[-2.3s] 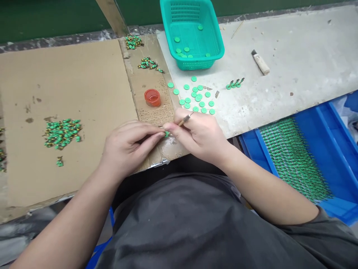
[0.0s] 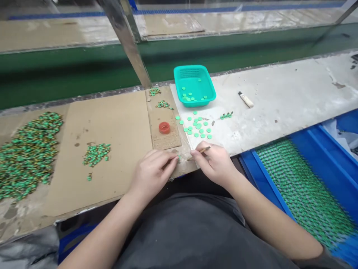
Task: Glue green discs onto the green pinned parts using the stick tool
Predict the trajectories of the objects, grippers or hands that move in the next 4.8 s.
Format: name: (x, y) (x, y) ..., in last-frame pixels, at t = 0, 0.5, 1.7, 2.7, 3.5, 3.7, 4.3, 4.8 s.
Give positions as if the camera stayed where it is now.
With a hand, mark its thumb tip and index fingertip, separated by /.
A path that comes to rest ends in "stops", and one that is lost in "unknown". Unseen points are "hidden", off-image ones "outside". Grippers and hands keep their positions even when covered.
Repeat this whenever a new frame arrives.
wooden stick tool: (199, 152) (198, 149) (208, 144) (207, 151) (228, 148) (230, 147) (218, 146) (212, 143)
green pinned part with disc base: (179, 157) (180, 158) (179, 159) (174, 155) (204, 139) (204, 150) stops
left hand: (176, 158)/(178, 162) (176, 160)/(178, 159) (173, 161)/(177, 156) (172, 145)/(171, 158) (205, 138)/(201, 142) (203, 151)/(203, 151) (200, 152)/(202, 153) (200, 152)/(200, 155)
right hand: (191, 152)/(196, 160) (183, 157)/(186, 162) (192, 148)/(196, 153) (196, 152)/(195, 160) (217, 150)/(215, 155) (219, 148)/(219, 154) (209, 148)/(207, 154) (205, 146)/(205, 153)

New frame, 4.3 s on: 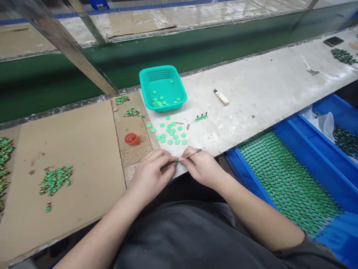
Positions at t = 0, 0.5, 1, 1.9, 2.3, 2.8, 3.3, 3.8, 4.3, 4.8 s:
wooden stick tool: (191, 155) (183, 152) (227, 156) (228, 156) (218, 159) (178, 179) (172, 147) (151, 128) (140, 133) (139, 135)
green pinned part with disc base: (177, 161) (176, 160) (180, 146) (192, 122) stops
left hand: (173, 163)/(177, 163) (173, 162)/(175, 165) (180, 147)/(180, 147) (181, 141)/(183, 144) (173, 158)/(176, 161) (131, 177)/(135, 174) (132, 176)/(133, 173) (127, 185)/(134, 178) (127, 187)/(137, 183) (128, 188)/(138, 180)
right hand: (180, 159)/(181, 165) (175, 157)/(177, 163) (212, 155)/(210, 160) (216, 159)/(214, 164) (205, 165)/(203, 167) (175, 171)/(164, 176) (154, 155)/(171, 155) (130, 134)/(139, 138) (124, 137)/(133, 145) (123, 137)/(132, 146)

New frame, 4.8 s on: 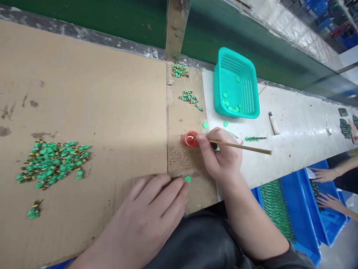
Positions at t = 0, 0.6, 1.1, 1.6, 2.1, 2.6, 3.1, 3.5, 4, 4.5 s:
wooden stick tool: (232, 146) (249, 213) (234, 221) (231, 224) (230, 226) (231, 226) (258, 225) (239, 136) (235, 135) (237, 162)
right hand: (200, 135)/(205, 151) (208, 186)/(205, 192) (201, 191)/(197, 199) (199, 190)/(195, 198) (199, 192)/(195, 197) (199, 191)/(195, 189) (212, 189)/(204, 186) (201, 134)/(203, 144) (198, 132)/(199, 143) (205, 156)/(204, 162)

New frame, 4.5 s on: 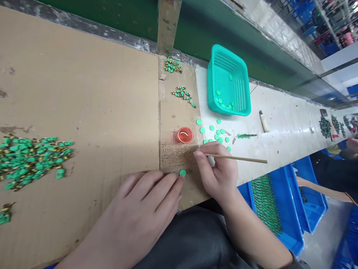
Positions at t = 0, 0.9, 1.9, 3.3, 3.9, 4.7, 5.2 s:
wooden stick tool: (229, 157) (227, 208) (227, 201) (256, 214) (244, 202) (242, 205) (236, 201)
left hand: (172, 198)/(180, 186) (169, 202)/(175, 193) (173, 201)/(182, 184) (174, 196)/(184, 182) (184, 186)/(185, 184) outside unknown
right hand: (198, 153)/(197, 158) (192, 186)/(189, 190) (193, 184)/(189, 186) (217, 182)/(211, 183) (225, 184)/(218, 184) (219, 192)/(215, 189) (219, 197)/(214, 190)

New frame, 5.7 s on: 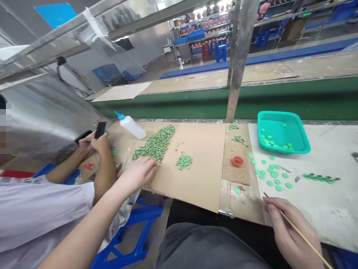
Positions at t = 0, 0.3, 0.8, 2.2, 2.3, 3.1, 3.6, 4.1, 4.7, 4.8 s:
wooden stick tool: (295, 229) (281, 247) (295, 245) (282, 192) (279, 197) (266, 191) (255, 190) (275, 186) (260, 183) (260, 183)
green and gold pinned part: (182, 179) (212, 192) (246, 218) (238, 184) (238, 184) (241, 186) stops
left hand: (155, 167)/(155, 170) (210, 196)/(211, 191) (241, 215)/(249, 220) (239, 184)/(238, 185) (239, 184)/(238, 186) (239, 187)/(243, 188) (239, 186)/(243, 188) (239, 188)/(244, 184) (241, 190)/(240, 188) (240, 189)/(240, 188)
right hand: (268, 206)/(263, 203) (246, 210)/(243, 208) (253, 219)/(258, 222) (273, 193)/(269, 195) (269, 195)/(265, 199) (248, 189)/(245, 194) (244, 187)/(242, 194) (254, 186)/(253, 191) (248, 187)/(244, 190) (247, 186)/(244, 190)

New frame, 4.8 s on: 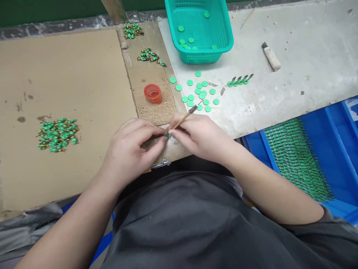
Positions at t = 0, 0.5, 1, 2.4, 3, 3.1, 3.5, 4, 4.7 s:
wooden stick tool: (183, 120) (171, 116) (216, 121) (212, 124) (251, 140) (256, 140) (258, 137) (262, 128) (213, 129)
green disc: (168, 136) (168, 135) (169, 135) (175, 150) (219, 87) (220, 86) (220, 87) (222, 84) (222, 84)
green and gold pinned part: (167, 134) (167, 134) (167, 134) (168, 138) (224, 81) (224, 82) (224, 83) (224, 80) (224, 80)
left hand: (165, 139)/(165, 137) (165, 137)/(167, 137) (165, 135)/(166, 135) (153, 119)/(149, 149) (233, 68)/(225, 78) (232, 69)/(225, 78) (230, 68)/(221, 78) (214, 102)/(215, 107) (150, 134)/(156, 132)
right hand: (169, 131)/(168, 137) (166, 129)/(165, 136) (191, 129)/(192, 133) (192, 130)/(190, 136) (232, 144)/(230, 149) (238, 143)/(235, 147) (240, 140)/(237, 145) (250, 142)/(242, 143) (208, 149)/(197, 148)

